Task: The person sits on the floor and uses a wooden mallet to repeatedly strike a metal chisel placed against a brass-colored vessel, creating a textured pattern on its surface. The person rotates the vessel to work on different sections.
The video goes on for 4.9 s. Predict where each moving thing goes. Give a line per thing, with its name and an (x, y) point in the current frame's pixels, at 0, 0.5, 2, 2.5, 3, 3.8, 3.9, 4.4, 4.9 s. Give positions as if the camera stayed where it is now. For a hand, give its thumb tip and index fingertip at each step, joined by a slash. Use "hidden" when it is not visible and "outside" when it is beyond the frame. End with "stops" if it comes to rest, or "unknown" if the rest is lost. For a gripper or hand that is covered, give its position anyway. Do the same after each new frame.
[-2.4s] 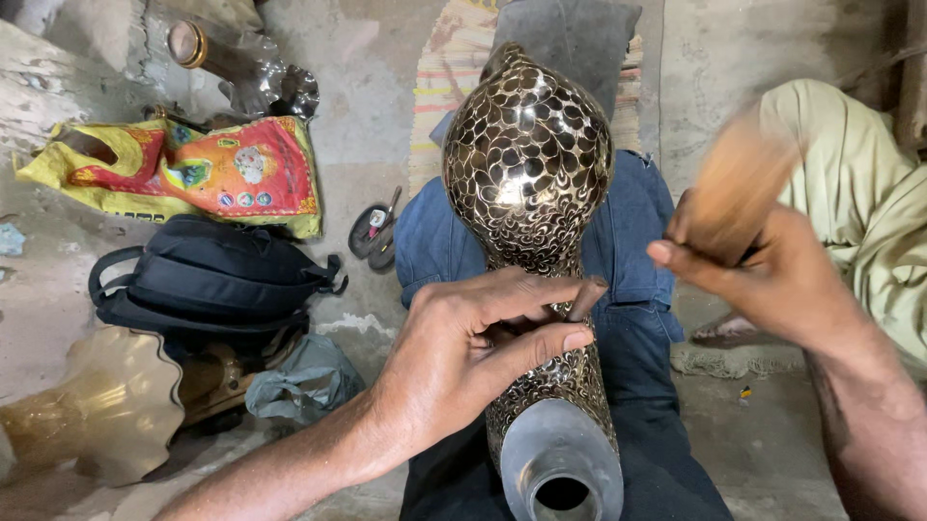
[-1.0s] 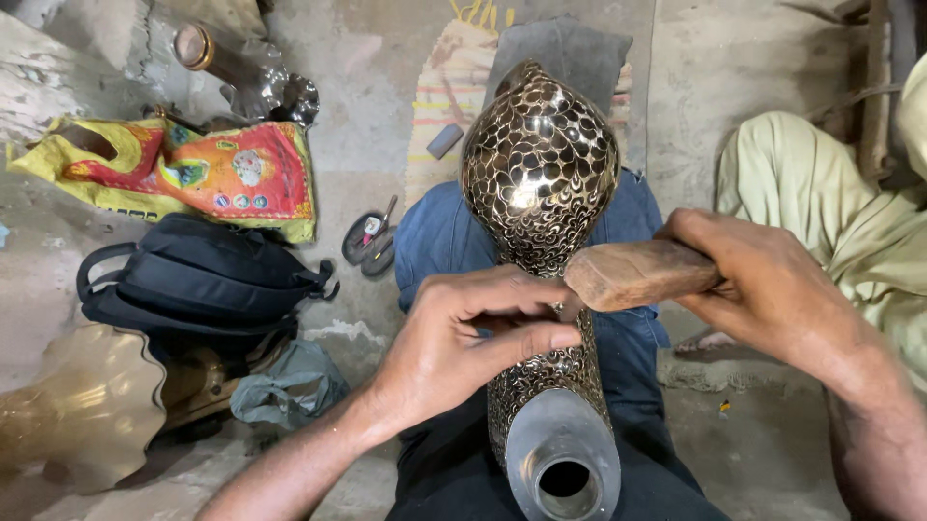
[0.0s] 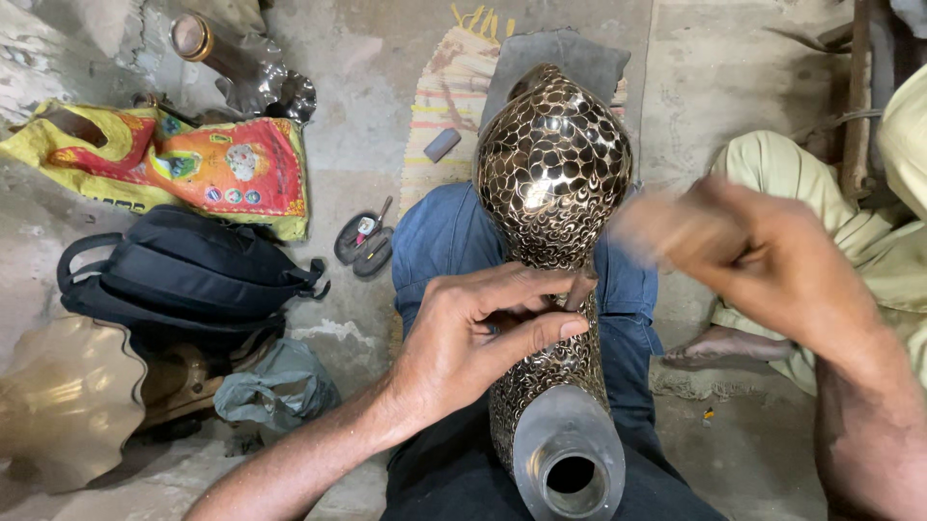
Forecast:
wooden mallet: (688, 234) (713, 191) (714, 219) (663, 287) (763, 227) (688, 275) (717, 244) (714, 239) (707, 280)
small metal chisel: (577, 295) (578, 296) (577, 299) (577, 305) (584, 300) (550, 278) (558, 287) (594, 296) (595, 298)
left hand: (574, 335)/(577, 287) (571, 335)/(577, 287) (565, 334)/(576, 287) (566, 337)/(578, 287) (564, 334)/(583, 286) (553, 318)/(563, 272) (556, 316)/(562, 274) (577, 332)/(598, 282) (578, 334)/(593, 284)
right hand: (680, 270)/(688, 240) (670, 282)/(679, 243) (662, 275)/(680, 261) (672, 285)/(684, 254) (674, 283)/(682, 258) (684, 272)/(690, 239) (693, 264)/(706, 229) (706, 261)/(719, 221) (694, 292)/(696, 254)

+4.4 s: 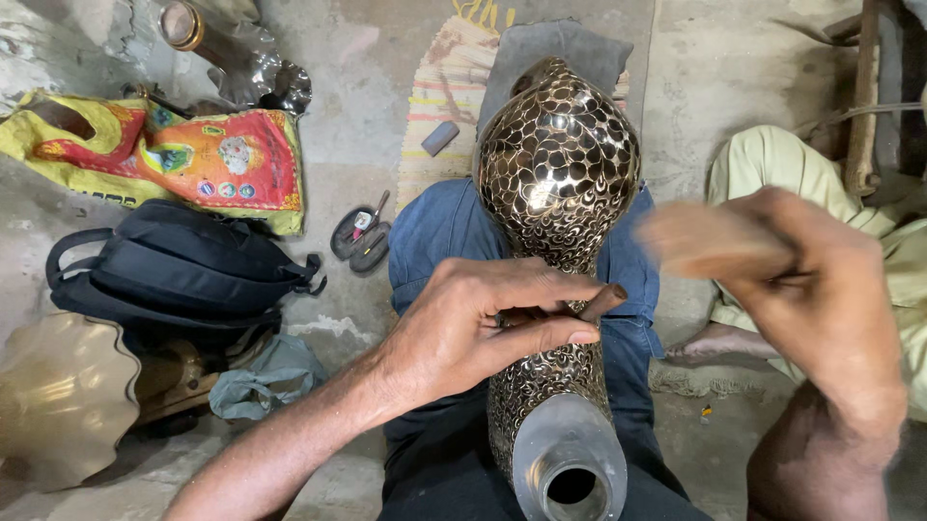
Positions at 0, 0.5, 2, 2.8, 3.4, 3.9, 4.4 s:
wooden mallet: (724, 242) (715, 284) (795, 221) (841, 256) (746, 272) (760, 255) (759, 252)
small metal chisel: (600, 305) (600, 307) (602, 303) (595, 302) (600, 306) (600, 308) (541, 248)
left hand: (581, 344)/(603, 290) (582, 345)/(598, 292) (583, 345)/(599, 292) (579, 337)/(597, 283) (575, 342)/(592, 284) (579, 342)/(598, 289) (557, 298)/(560, 248)
right hand: (715, 266)/(730, 223) (702, 297)/(704, 256) (701, 282)/(719, 259) (738, 254)/(762, 255) (708, 293)/(716, 263) (701, 279)/(710, 261) (697, 260)/(729, 252)

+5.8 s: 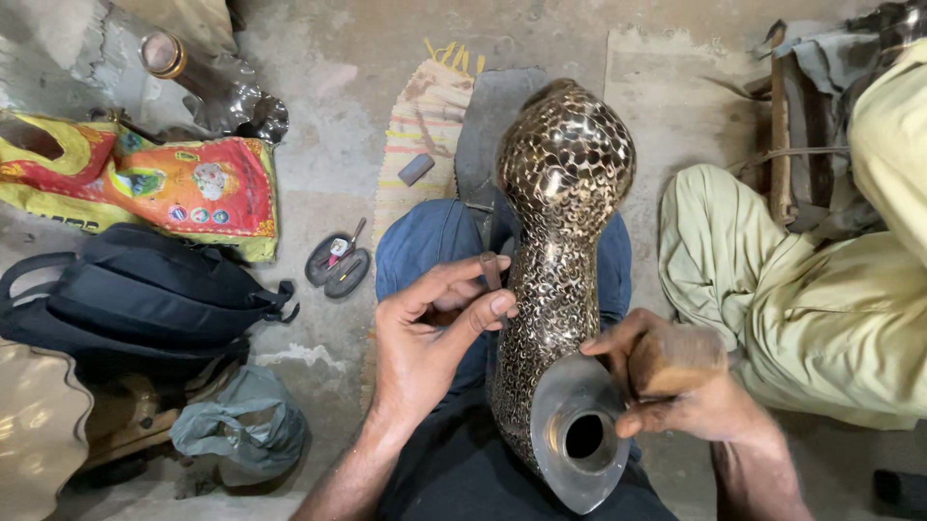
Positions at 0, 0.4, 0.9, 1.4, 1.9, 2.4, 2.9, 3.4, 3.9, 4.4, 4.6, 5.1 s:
wooden mallet: (672, 362) (687, 339) (675, 331) (674, 326) (667, 356) (712, 388) (698, 271) (680, 266) (685, 278) (713, 286) (700, 291) (758, 249)
small metal chisel: (492, 276) (509, 264) (505, 227) (510, 240) (522, 263) (561, 298) (542, 275) (587, 300) (611, 315) stops
patterned black and brass vessel: (556, 289) (562, 280) (551, 274) (555, 271) (564, 276) (576, 290) stops
left hand: (502, 301)/(496, 262) (516, 285)/(512, 246) (516, 249)/(507, 210) (520, 261)/(511, 223) (529, 285)/(525, 246) (566, 328)/(563, 287) (549, 307)/(547, 266) (585, 333)/(590, 296) (602, 346)/(606, 306) (604, 346)/(607, 300) (602, 349)/(608, 303) (598, 351)/(609, 308)
right hand: (624, 436)/(606, 360) (627, 413)/(609, 334) (609, 397)/(600, 327) (614, 384)/(606, 316) (628, 431)/(618, 335) (670, 437)/(658, 373) (674, 326)/(697, 272) (707, 299)/(693, 226) (708, 307)/(697, 243) (707, 301)/(717, 281) (711, 306)/(720, 285) (687, 300)/(693, 289)

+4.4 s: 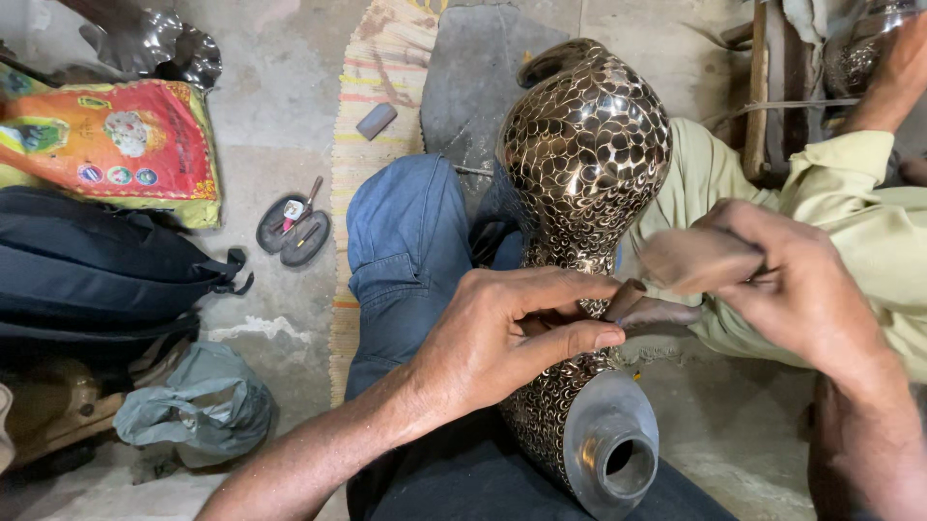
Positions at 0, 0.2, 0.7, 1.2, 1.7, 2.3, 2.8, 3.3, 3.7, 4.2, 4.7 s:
wooden mallet: (705, 260) (690, 265) (758, 222) (679, 285) (712, 286) (694, 297) (807, 236) (690, 299) (692, 304) (725, 297) (728, 261)
small metal chisel: (620, 304) (619, 306) (617, 310) (615, 316) (620, 315) (614, 319) (618, 318) (608, 324) (602, 326) (607, 316) (591, 315)
left hand: (611, 344)/(611, 289) (609, 347)/(612, 292) (604, 350)/(613, 298) (603, 353)/(616, 298) (598, 351)/(612, 298) (594, 353)/(611, 302) (595, 354)/(609, 302) (592, 352)/(613, 298) (593, 353)/(611, 299) (579, 351)/(596, 300) (575, 349)/(589, 304)
right hand: (699, 277)/(709, 256) (701, 281)/(711, 258) (679, 277)/(687, 266) (682, 284)/(685, 262) (680, 267)/(694, 261) (694, 282)/(712, 256) (694, 277)/(713, 263) (699, 283)/(705, 260) (699, 302)/(703, 285) (709, 277)/(724, 261) (726, 298)/(732, 235)

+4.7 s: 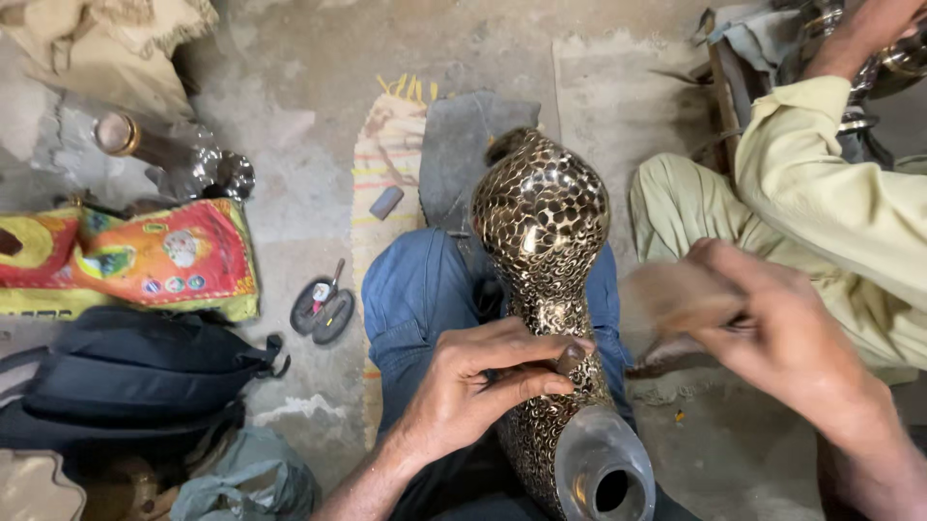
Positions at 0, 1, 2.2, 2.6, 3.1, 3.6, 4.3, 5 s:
wooden mallet: (692, 295) (647, 211) (723, 32) (716, 60) (700, 75) (654, 132) (793, 36) (784, 41)
small metal chisel: (568, 360) (532, 190) (540, 188) (537, 186) (544, 196) (542, 200) (543, 190) (541, 190)
left hand: (558, 393)/(565, 351) (538, 216)/(523, 167) (542, 227)/(524, 174) (541, 221)/(523, 169) (547, 229)/(527, 179) (545, 224)/(524, 171) stops
right hand: (700, 329)/(689, 272) (635, 243)/(661, 226) (677, 123)/(699, 84) (703, 119)/(710, 56) (716, 126)/(755, 74) (724, 140)/(710, 83) (689, 116)/(718, 84) (676, 122)/(698, 84)

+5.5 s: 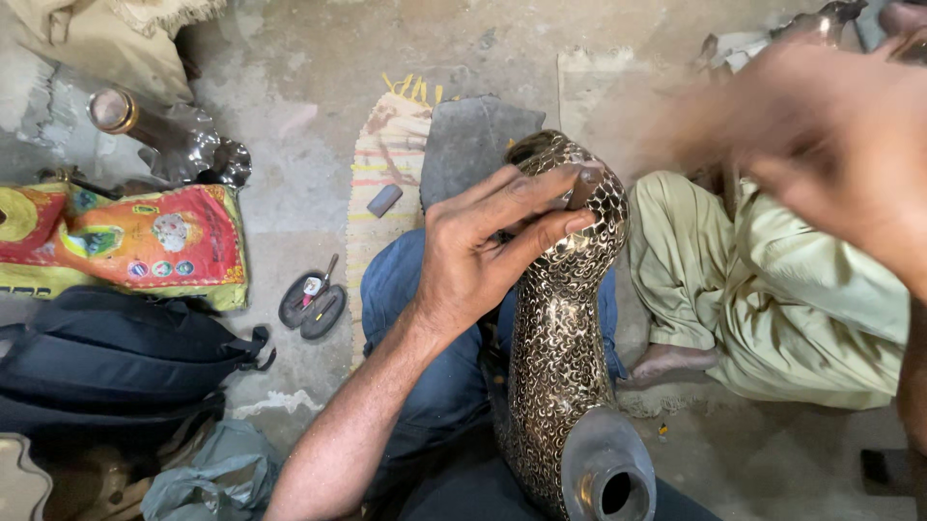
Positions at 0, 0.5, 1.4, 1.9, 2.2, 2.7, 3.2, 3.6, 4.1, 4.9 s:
wooden mallet: (731, 123) (686, 154) (700, 149) (810, 97) (691, 156) (789, 108) (726, 114) (687, 136) (693, 135) (672, 133)
small metal chisel: (582, 190) (577, 198) (581, 193) (588, 187) (581, 194) (590, 185) (579, 166) (576, 175) (576, 177) (565, 172)
left hand: (576, 225)/(570, 168) (573, 223)/(570, 167) (567, 221)/(572, 166) (565, 219)/(568, 168) (565, 218)/(573, 166) (568, 221)/(574, 168) (568, 205)/(571, 151) (566, 209)/(571, 157) (569, 208)/(570, 153) (556, 206)/(563, 154)
right hand: (729, 141)/(741, 107) (730, 156)/(752, 105) (728, 170)/(748, 108) (725, 171)/(756, 115) (732, 180)/(753, 135) (734, 187)/(759, 141) (739, 138)/(767, 96) (723, 146)/(753, 134) (730, 150)/(756, 119) (712, 166)/(740, 106)

